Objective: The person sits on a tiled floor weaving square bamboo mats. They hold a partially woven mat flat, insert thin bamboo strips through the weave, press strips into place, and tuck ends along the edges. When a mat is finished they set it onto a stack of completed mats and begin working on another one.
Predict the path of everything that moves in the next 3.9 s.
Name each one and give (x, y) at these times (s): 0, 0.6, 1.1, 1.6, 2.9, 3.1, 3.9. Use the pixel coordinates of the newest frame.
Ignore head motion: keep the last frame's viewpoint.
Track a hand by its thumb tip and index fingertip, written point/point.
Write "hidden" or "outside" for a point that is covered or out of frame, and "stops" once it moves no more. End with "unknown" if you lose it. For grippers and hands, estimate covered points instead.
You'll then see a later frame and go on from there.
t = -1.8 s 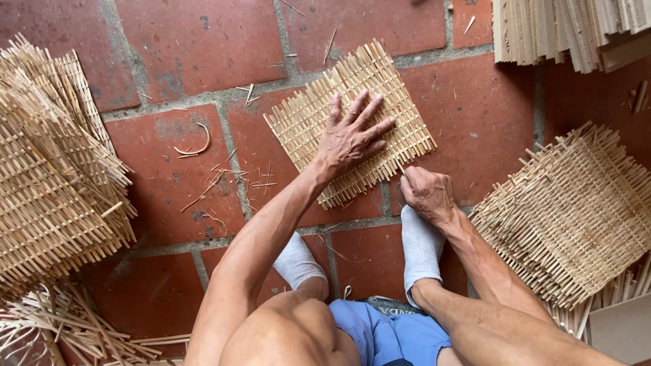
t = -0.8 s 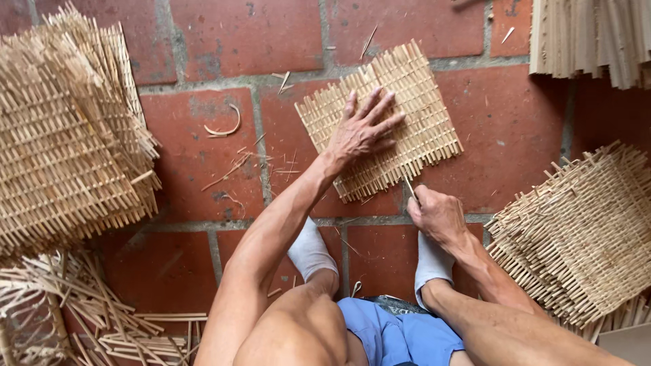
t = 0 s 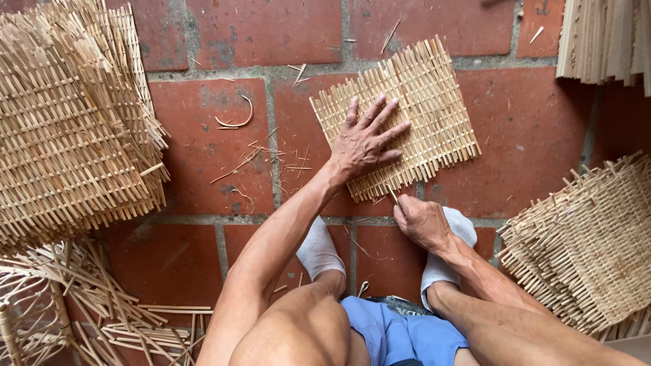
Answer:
flat bamboo stick tool: (398, 203) (399, 204) (382, 205) (386, 210) (430, 189) (433, 178) (471, 177)
left hand: (402, 156)/(409, 121) (403, 155)/(410, 120) (403, 155)/(410, 120) (403, 155)/(410, 120) (408, 153)/(421, 131) (407, 154)/(420, 133) (431, 153)/(438, 116)
right hand: (397, 206)/(406, 210) (397, 206)/(406, 210) (378, 207)/(388, 208) (384, 214)/(394, 215) (432, 188)/(436, 195) (438, 183)/(443, 191) (476, 175)/(478, 178)

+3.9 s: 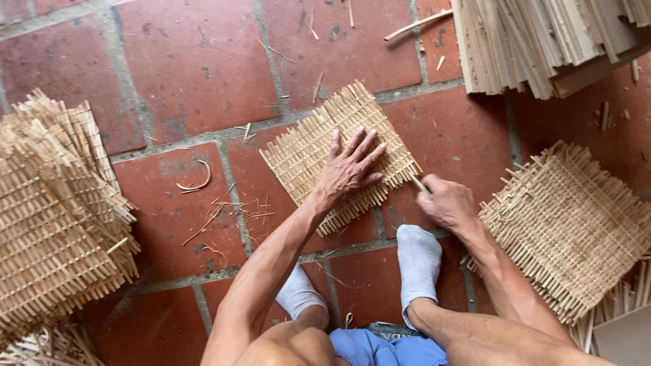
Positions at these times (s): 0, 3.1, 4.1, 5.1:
flat bamboo stick tool: (424, 189) hidden (455, 147) (380, 78)
square woven bamboo mat: (341, 158) hidden (525, 201) (525, 201)
woven bamboo mat with loose strip: (39, 232) outside (350, 162) (349, 168)
left hand: (381, 175)/(379, 141) outside (299, 193)/(291, 186) (401, 206)/(405, 169)

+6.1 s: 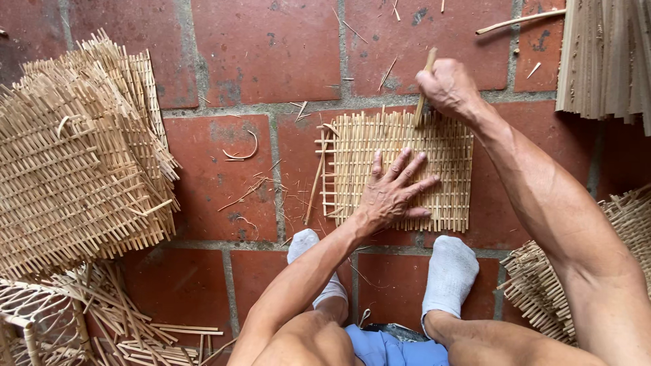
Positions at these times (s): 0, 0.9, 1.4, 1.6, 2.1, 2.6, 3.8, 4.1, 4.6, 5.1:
flat bamboo stick tool: (424, 87) (399, 82) (373, 88) (370, 88) (353, 89) (375, 84) (409, 84) (463, 72) (461, 82) (459, 86)
left hand: (430, 216)/(437, 175) (417, 212)/(421, 170) (409, 212)/(411, 169) (409, 211)/(412, 168) (404, 208)/(405, 167) (407, 207)/(407, 164) (421, 206)/(424, 164) (424, 207)/(426, 166) (444, 215)/(454, 172) (444, 214)/(454, 171)
right hand: (416, 69)/(425, 90) (390, 63)/(397, 85) (364, 68)/(372, 89) (360, 67)/(369, 88) (343, 71)/(352, 91) (366, 63)/(373, 85) (396, 72)/(406, 93) (450, 55)/(449, 79) (450, 71)/(453, 91) (452, 72)/(460, 93)

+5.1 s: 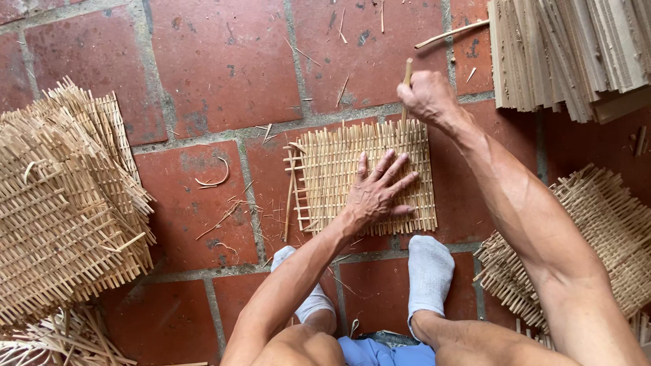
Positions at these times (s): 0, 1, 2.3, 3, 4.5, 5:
flat bamboo stick tool: (406, 94) (442, 225) (407, 240) (401, 239) (361, 245) (357, 248)
woven bamboo mat with loose strip: (363, 178) (363, 170) (365, 167) (368, 168) stops
left hand: (413, 212)/(417, 171) (415, 192)/(421, 160) (400, 195)/(411, 163) (393, 184)/(400, 152) (371, 190)/(374, 153) (372, 190)/(375, 154)
right hand: (397, 82)/(408, 99) (438, 227)/(444, 234) (406, 246)/(415, 250) (400, 247)/(409, 250) (359, 246)/(367, 246) (353, 247)/(361, 251)

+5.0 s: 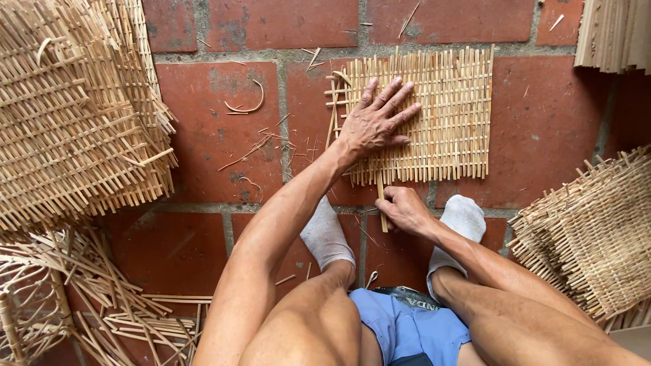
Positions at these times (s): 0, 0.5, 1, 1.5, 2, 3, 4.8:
flat bamboo stick tool: (382, 202) (376, 200) (449, 199) (440, 200) (468, 204) (481, 117) hidden
woven bamboo mat with loose strip: (413, 116) (414, 117) (401, 121) (394, 124) (391, 122) (396, 115) hidden
woven bamboo mat with protruding ribs: (61, 132) (61, 132) (61, 132) (61, 132) (61, 132) (61, 132) (10, 103)
left hand: (408, 144)/(421, 103) (409, 143)/(421, 102) (415, 146)/(425, 111) (435, 153)/(452, 126) (451, 163)/(469, 132) (343, 165)/(336, 143) outside
right hand: (380, 201)/(385, 207) (373, 200)/(380, 203) (440, 206)/(445, 209) (439, 206)/(445, 215) (466, 204)/(472, 211) (462, 133)/(462, 133) unknown

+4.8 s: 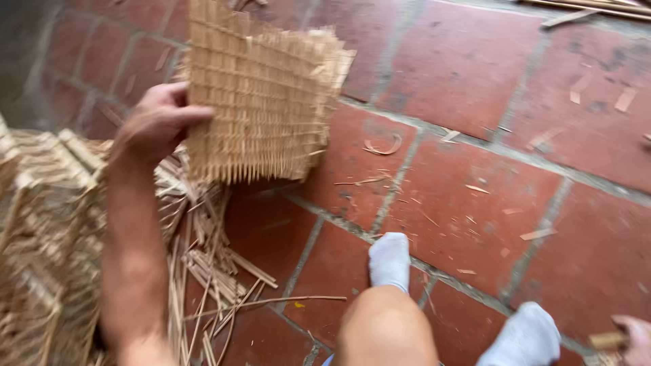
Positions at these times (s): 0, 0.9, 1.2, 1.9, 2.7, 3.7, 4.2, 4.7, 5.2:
flat bamboo stick tool: hidden outside (582, 181) (576, 179) (501, 147) (547, 170) (570, 301) (520, 328) (513, 319)
woven bamboo mat with protruding ribs: (259, 102) (494, 233) (492, 238) (498, 239) (507, 237) (500, 239) (492, 223) stops
left hand: (209, 112)/(214, 105) (464, 242)/(459, 217) (514, 297)/(536, 264) (520, 298)/(541, 264) (508, 269)/(523, 230) (519, 285)/(536, 246) (528, 261)/(540, 228) (536, 265)/(561, 242) (531, 265)/(557, 240)

